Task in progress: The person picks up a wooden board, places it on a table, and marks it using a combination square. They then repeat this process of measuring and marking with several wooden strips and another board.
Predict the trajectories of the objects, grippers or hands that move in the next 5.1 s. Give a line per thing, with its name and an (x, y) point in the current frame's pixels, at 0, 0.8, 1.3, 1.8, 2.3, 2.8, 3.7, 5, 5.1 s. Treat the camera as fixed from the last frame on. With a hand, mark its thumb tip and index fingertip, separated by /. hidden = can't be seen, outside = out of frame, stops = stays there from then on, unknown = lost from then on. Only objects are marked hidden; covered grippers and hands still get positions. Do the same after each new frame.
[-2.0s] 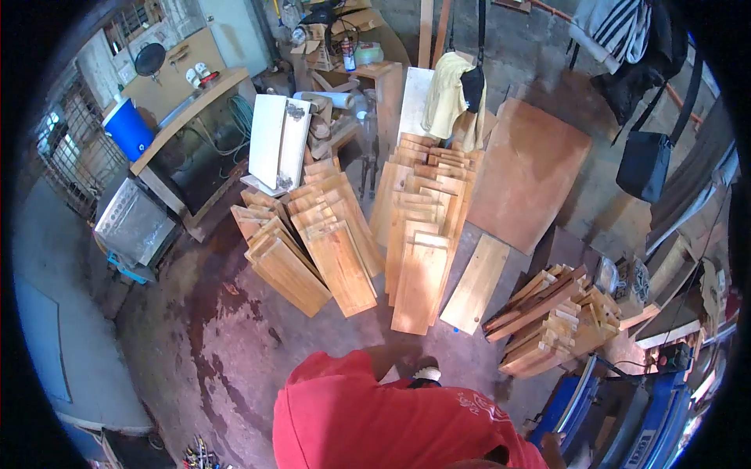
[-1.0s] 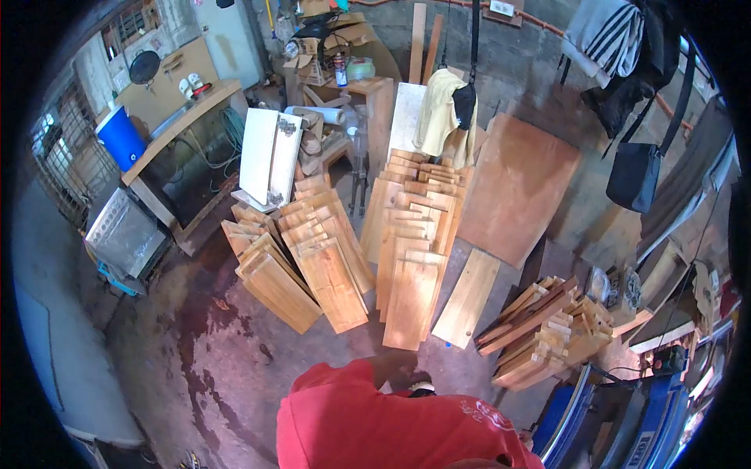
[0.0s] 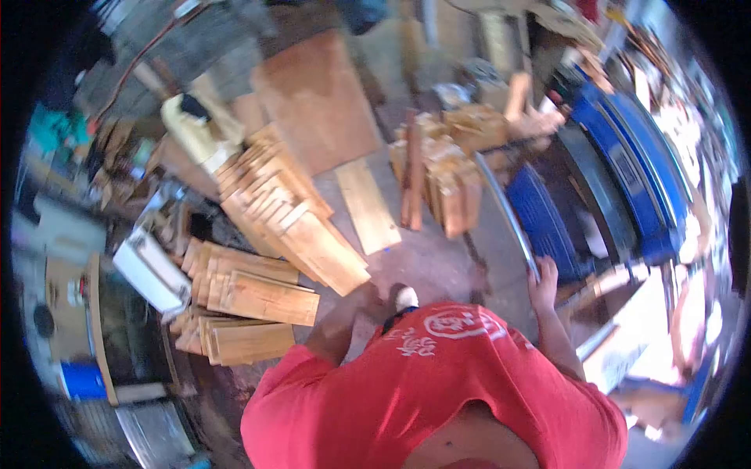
wide wooden board with a knot: (459, 205) (459, 205) (459, 205) (469, 199) (471, 215) (485, 264) (611, 362) (593, 360) (593, 360)
narrow wooden strip: hidden (592, 352) (592, 352) (592, 352) (592, 352) (592, 352) (576, 391) (581, 387) (581, 387)
left hand: (378, 309)/(372, 303) (447, 320)/(437, 318) (458, 227)/(453, 225) (464, 203)/(459, 189) (474, 224)/(475, 216) (483, 261)/(485, 257) (633, 369)/(633, 345) (575, 380)/(589, 379) (575, 380)/(589, 381)
right hand: (535, 272)/(542, 259) (539, 311)/(549, 291) (523, 262)/(527, 253) (523, 262)/(527, 253) (522, 261)/(529, 253) (571, 269)/(582, 260) (569, 405)/(564, 405) (574, 393)/(576, 396) (574, 392)/(577, 396)

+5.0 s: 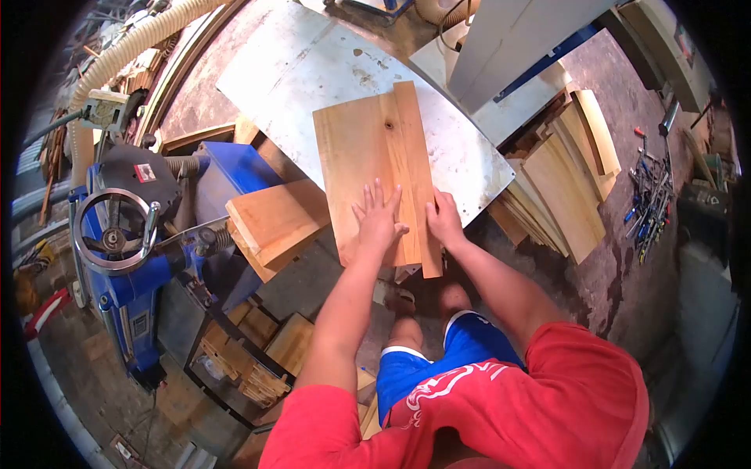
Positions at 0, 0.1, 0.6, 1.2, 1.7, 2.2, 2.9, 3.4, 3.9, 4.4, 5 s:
narrow wooden strip: (419, 174) (418, 173) (418, 172) (419, 170) (420, 169) (419, 169) (422, 174) (434, 183) (416, 173) (414, 175) (417, 182)
left hand: (404, 228)/(396, 187) (405, 228)/(400, 186) (405, 226)/(413, 184) unknown
right hand: (431, 204)/(437, 186) (429, 205)/(435, 185) (426, 212)/(436, 186) (420, 267)/(445, 230) (421, 268)/(445, 229) (422, 268)/(444, 229) (422, 278)/(445, 236) (443, 275)/(455, 243) (422, 266)/(437, 234) (412, 221)/(426, 195) (494, 265)/(508, 239)

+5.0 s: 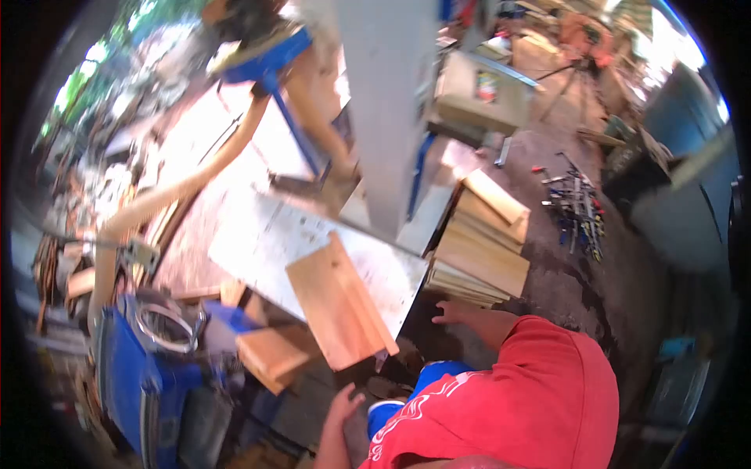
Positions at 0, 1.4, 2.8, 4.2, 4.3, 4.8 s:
left hand: (364, 397)/(353, 384) (392, 355)/(381, 346) (403, 391)/(384, 382) (370, 427)/(373, 427) (363, 423)/(361, 424) (372, 420)/(367, 417)
right hand: (432, 322)/(438, 305) (605, 159)/(609, 160) (515, 230)/(513, 223) (378, 398)/(391, 387) (375, 392)/(386, 381) (382, 380)/(392, 368)

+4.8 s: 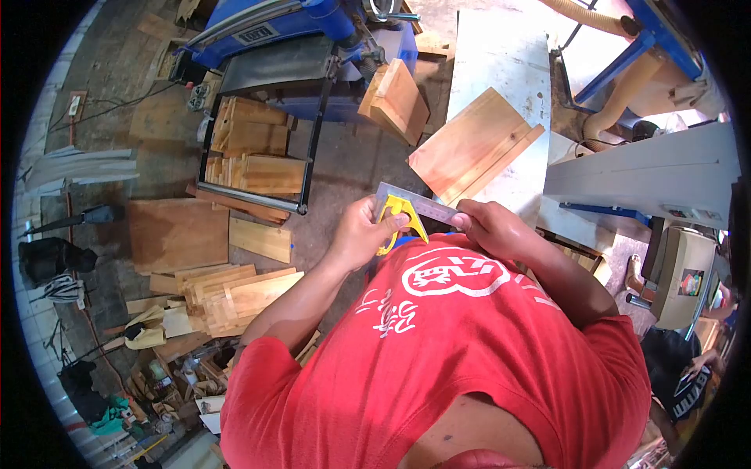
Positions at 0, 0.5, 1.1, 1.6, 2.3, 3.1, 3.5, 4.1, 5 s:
combination square with yellow head: (404, 211) (382, 223) (367, 223) (377, 218) (377, 206) (392, 197) (382, 202) (387, 218) (395, 211)
left hand: (403, 217)/(403, 211) (380, 231)/(383, 224) (368, 229)/(372, 222) (381, 226)/(378, 218) (366, 190)/(369, 201) (370, 212)/(378, 214) (365, 219)/(366, 220) (368, 233)/(365, 225) (376, 215)/(380, 220)
right hand: (456, 218)/(466, 224) (436, 227)/(447, 229) (424, 226)/(437, 226) (433, 223)/(446, 223) (428, 179)/(449, 183) (384, 222)/(396, 232) (376, 235)/(378, 241) (375, 249)/(375, 239) (388, 239)/(397, 239)

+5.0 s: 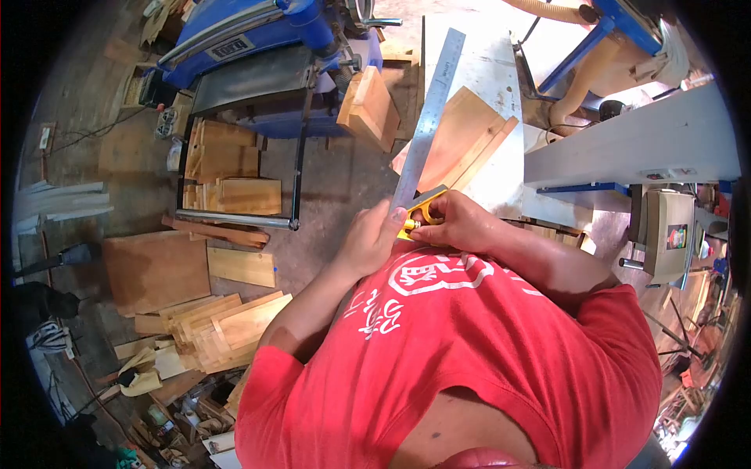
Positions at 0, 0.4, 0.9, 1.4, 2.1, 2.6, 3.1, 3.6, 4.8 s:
narrow wooden strip: (485, 154) (485, 154) (485, 154) (516, 133) (535, 161) (384, 140) (214, 190) (208, 191) (364, 140)
combination square with yellow head: (417, 205) (424, 209) (492, 176) (519, 228) (517, 184) (428, 133) (345, 148) (332, 153) (396, 142)
left hand: (403, 209)/(401, 217) (430, 165)/(411, 184) (425, 169)/(421, 180) (477, 181)/(473, 164) (469, 201)/(461, 182) (376, 156)/(385, 154) (290, 157)/(326, 155) (287, 159)/(319, 151) (341, 149)/(366, 139)
right hand: (413, 234)/(420, 233) (426, 236)/(429, 233) (488, 182)/(482, 190) (515, 232)/(509, 235) (511, 187)/(503, 190) (423, 142)/(420, 143) (339, 161)/(333, 164) (324, 166)/(320, 175) (384, 156)/(376, 163)

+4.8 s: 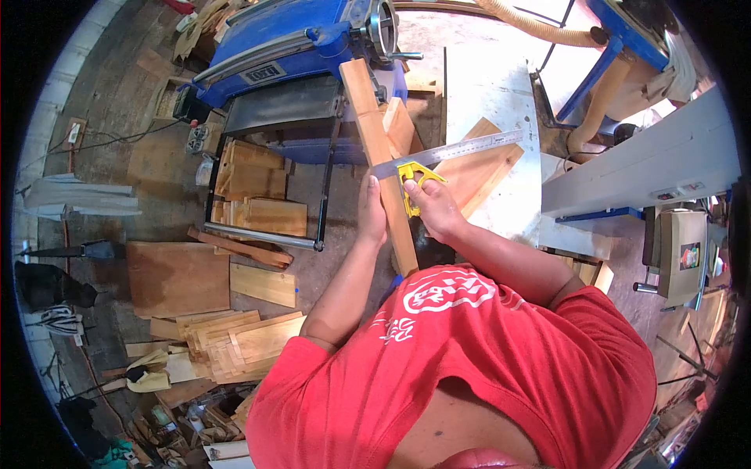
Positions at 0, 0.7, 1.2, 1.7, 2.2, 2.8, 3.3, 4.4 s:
narrow wooden strip: (381, 168) (384, 168) (406, 200) (412, 199) (412, 200) (448, 231) (512, 198) (498, 193)
combination square with yellow head: (415, 171) (403, 183) (421, 223) (426, 228) (429, 221) (501, 232) (522, 265) (481, 226)
left hand: (365, 176)/(389, 168) (383, 165)/(388, 166) (387, 193)/(404, 190) (393, 197)/(408, 200) (396, 190)/(408, 192) (462, 229)/(457, 220) (513, 212)/(506, 191) (434, 195)/(432, 200)
right hand: (404, 183)/(397, 190) (434, 166)/(444, 156) (438, 216)/(441, 225) (444, 222)/(438, 226) (447, 213)/(447, 227) (514, 233)/(506, 241) (531, 268)/(528, 276) (492, 226)/(489, 236)

